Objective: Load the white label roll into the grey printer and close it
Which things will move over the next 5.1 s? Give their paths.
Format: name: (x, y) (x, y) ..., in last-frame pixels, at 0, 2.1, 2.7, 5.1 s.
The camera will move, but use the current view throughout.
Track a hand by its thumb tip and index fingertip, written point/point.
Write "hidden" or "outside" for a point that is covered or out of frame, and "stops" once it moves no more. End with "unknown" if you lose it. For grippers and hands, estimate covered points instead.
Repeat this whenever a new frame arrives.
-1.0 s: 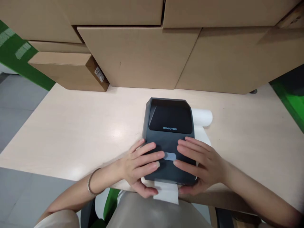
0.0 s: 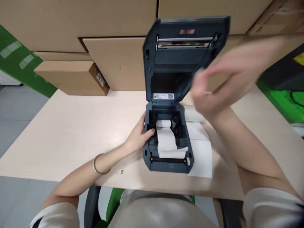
grey label printer with hinged lid: (166, 114) (166, 119) (166, 119) (171, 133)
large white label roll: (192, 114) (192, 114) (207, 114) hidden
thin white paper roll: (163, 124) (215, 117) hidden (214, 122)
left hand: (153, 130)/(150, 110) (149, 129)/(153, 109) (149, 128)/(151, 109) (140, 124)/(142, 109)
right hand: (181, 74)/(174, 73) (213, 117)/(211, 110) (207, 121)/(199, 107) (193, 166)/(178, 162)

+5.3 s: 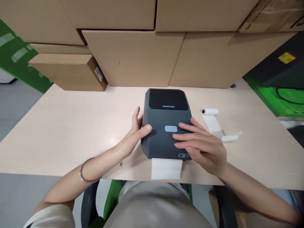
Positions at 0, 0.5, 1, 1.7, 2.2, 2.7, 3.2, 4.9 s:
grey label printer with hinged lid: (167, 124) (167, 124) (167, 124) (167, 124) (165, 102) (164, 103) (162, 98) (164, 115)
thin white paper roll: (210, 111) (210, 111) (210, 111) (210, 111) (210, 111) hidden hidden (185, 112)
left hand: (149, 125)/(138, 106) (157, 137)/(144, 107) (156, 136)/(139, 106) (137, 119)/(138, 108) (152, 121)/(147, 111) (147, 123)/(150, 114) stops
right hand: (183, 142)/(172, 147) (177, 151)/(168, 154) (174, 155)/(169, 147) (167, 158)/(167, 141) unknown

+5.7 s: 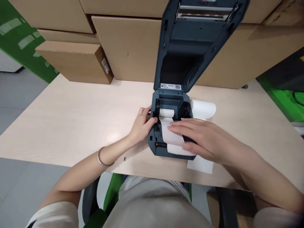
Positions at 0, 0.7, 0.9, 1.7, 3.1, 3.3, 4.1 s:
grey label printer with hinged lid: (171, 106) (172, 107) (173, 106) hidden (176, 121) stops
left hand: (155, 118)/(156, 108) (160, 118)/(156, 108) (168, 153)/(169, 122) (172, 180)/(177, 175) (165, 165)/(182, 168) (166, 169)/(181, 161) (167, 161)/(178, 141)
right hand: (178, 142)/(168, 130) (178, 165)/(173, 143) (190, 168)/(179, 150) unknown

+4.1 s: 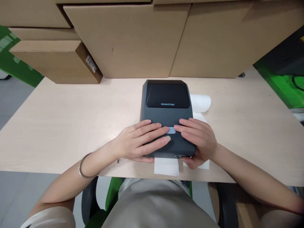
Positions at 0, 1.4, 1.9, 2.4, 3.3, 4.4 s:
grey label printer with hinged lid: (168, 119) (164, 102) (163, 96) (164, 109) (165, 109) (165, 103)
large white label roll: (201, 103) (201, 103) (201, 103) (201, 103) hidden (160, 103)
thin white paper roll: (161, 110) (161, 110) (200, 100) (236, 91) hidden hidden
left hand: (158, 163)/(169, 140) (153, 115)/(148, 100) (145, 115)/(151, 101) stops

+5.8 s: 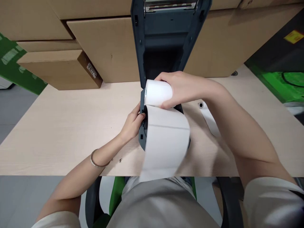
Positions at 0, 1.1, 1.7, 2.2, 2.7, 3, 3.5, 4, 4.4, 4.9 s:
grey label printer with hinged lid: (163, 104) (160, 96) (159, 96) (162, 101) (167, 110) (167, 116) (165, 118) stops
large white label roll: (159, 93) (161, 107) stops
left hand: (145, 113)/(148, 100) (144, 114)/(150, 101) (146, 118)/(145, 101) (155, 169)/(164, 154) (112, 111)/(122, 90) (144, 117)/(134, 100) (153, 127)/(149, 107) (152, 128)/(150, 109) (151, 127)/(143, 105) (152, 133)/(163, 126)
right hand: (161, 107)/(155, 87) (158, 141)/(154, 123) (180, 138)/(173, 134) unknown

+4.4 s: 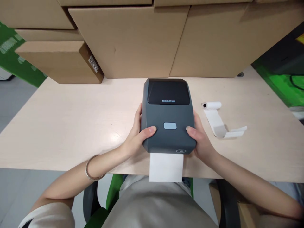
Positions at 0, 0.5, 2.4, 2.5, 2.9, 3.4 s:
grey label printer with hinged lid: (169, 117) (169, 116) (164, 92) stops
left hand: (153, 125)/(146, 102) (155, 131)/(166, 125) outside unknown
right hand: (184, 126)/(186, 104) (189, 141)/(172, 126) (183, 128)/(183, 106) (183, 128)/(183, 106) (181, 115)/(183, 99) (163, 112)/(160, 99)

